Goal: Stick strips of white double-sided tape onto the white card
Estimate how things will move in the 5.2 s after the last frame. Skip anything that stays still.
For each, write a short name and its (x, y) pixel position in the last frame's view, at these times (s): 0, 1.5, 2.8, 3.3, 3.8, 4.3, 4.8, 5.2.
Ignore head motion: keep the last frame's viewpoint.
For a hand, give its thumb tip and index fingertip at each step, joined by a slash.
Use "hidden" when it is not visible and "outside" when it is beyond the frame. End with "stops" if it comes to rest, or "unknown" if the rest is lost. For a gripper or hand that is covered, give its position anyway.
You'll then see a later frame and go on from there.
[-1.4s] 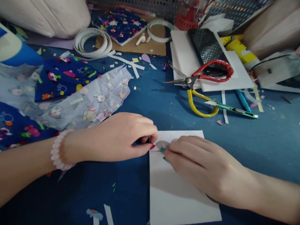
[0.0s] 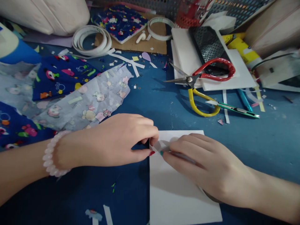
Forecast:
thin roll of white double-sided tape: (212, 184) (217, 189) hidden (268, 176) (269, 179) (267, 178) (270, 188) (262, 185)
left hand: (147, 146)/(147, 148) (150, 149)/(148, 150) (160, 152)/(159, 159) (157, 151)/(167, 157) (156, 151)/(172, 155) (156, 153)/(176, 153) (160, 163)/(162, 159) (160, 162)/(174, 159)

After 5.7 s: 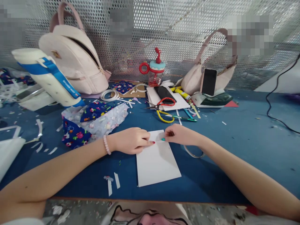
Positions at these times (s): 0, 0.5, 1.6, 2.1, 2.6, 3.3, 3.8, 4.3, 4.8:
white card: (156, 156) (156, 156) (154, 140) (150, 137) (151, 137) (152, 137) (153, 137) stops
thin roll of white double-sided tape: (193, 147) (193, 147) (188, 138) (186, 136) (187, 137) (189, 133) (187, 137) (185, 140) (185, 147)
left hand: (145, 146)/(152, 146) (146, 145)/(153, 146) (142, 131)/(144, 122) (144, 129)/(146, 130) unknown
right hand: (166, 139)/(169, 141) (164, 140)/(169, 141) (170, 125)/(174, 127) (171, 127)/(172, 127) (175, 128)/(176, 129) (176, 132)/(176, 134) (174, 135)/(172, 138) (174, 141)/(170, 147) (176, 154)/(172, 161)

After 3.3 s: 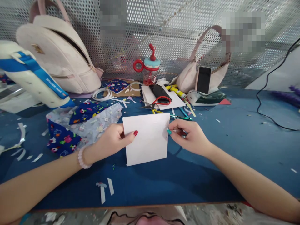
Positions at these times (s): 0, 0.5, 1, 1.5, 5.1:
thin roll of white double-sided tape: (185, 133) (183, 138) (181, 142) (181, 150) (188, 128)
right hand: (172, 133)/(172, 135) (170, 136)/(168, 139) (169, 143)/(165, 149) (172, 157)/(167, 166) (175, 128)/(175, 129)

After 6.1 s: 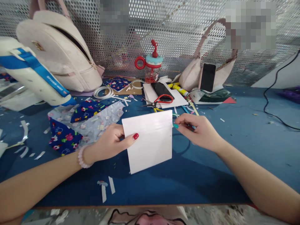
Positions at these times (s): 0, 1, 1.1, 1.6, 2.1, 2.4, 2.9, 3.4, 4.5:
white card: hidden (141, 143) (142, 143) (139, 137) (136, 131) stops
thin roll of white double-sided tape: (191, 128) hidden hidden (177, 142) stops
green craft knife: hidden (183, 116) (183, 116) (179, 115) (161, 131) (159, 131) (156, 130) (154, 131) (168, 119)
right hand: (178, 126)/(176, 128) (168, 134)/(167, 133) (168, 132)/(167, 132) (180, 116)/(178, 115) (166, 132)/(162, 129) (164, 125)/(159, 129) (162, 123)/(155, 127) (159, 124)/(156, 127) (169, 120)/(165, 120)

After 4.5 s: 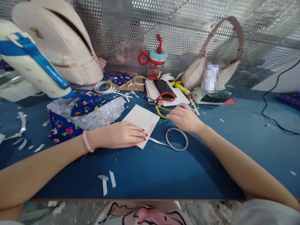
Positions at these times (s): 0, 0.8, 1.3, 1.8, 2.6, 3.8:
white card: (139, 126) (139, 125) (144, 123) (139, 121) (132, 114) (138, 148)
thin roll of white double-sided tape: (177, 139) (179, 137) (180, 136) hidden hidden (196, 132)
green craft knife: (171, 117) (177, 115) (177, 115) (177, 115) (177, 115) hidden
left hand: (137, 144)/(145, 143) (135, 145)/(140, 145) (135, 137)/(142, 137) (132, 130)/(141, 131) (110, 108)/(121, 90) (132, 122)/(137, 120)
right hand: (171, 117)/(166, 118) (152, 143)/(156, 139) (155, 137)/(158, 141) (157, 134)/(160, 136) (164, 132)/(165, 135) (169, 120)/(171, 122)

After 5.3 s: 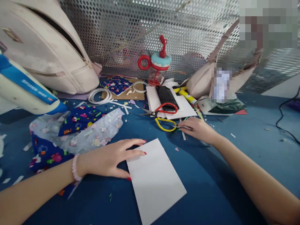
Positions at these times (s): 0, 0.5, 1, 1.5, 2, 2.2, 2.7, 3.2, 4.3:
white card: (154, 178) (156, 169) (158, 167) (158, 167) (158, 167) (157, 166) (154, 164) stops
thin roll of white double-sided tape: (202, 136) (191, 128) (192, 131) (188, 131) (178, 151) (173, 151) (165, 147) hidden (164, 147)
green craft knife: (180, 124) (170, 117) (170, 120) (177, 123) stops
left hand: (131, 177)/(146, 154) (131, 165)/(144, 152) (129, 163)/(143, 154) (131, 159)/(142, 155) (133, 155)/(140, 152) (133, 154)/(139, 153) (132, 153)/(136, 158) (131, 154)/(137, 158) (127, 172)/(128, 176)
right hand: (179, 128)/(177, 128) (177, 118)/(175, 118) (174, 121)/(175, 118) (176, 127)/(170, 128) (154, 164)/(150, 166) (151, 162)/(149, 168) (150, 158)/(149, 165) (151, 159)/(151, 163) (148, 158)/(152, 162)

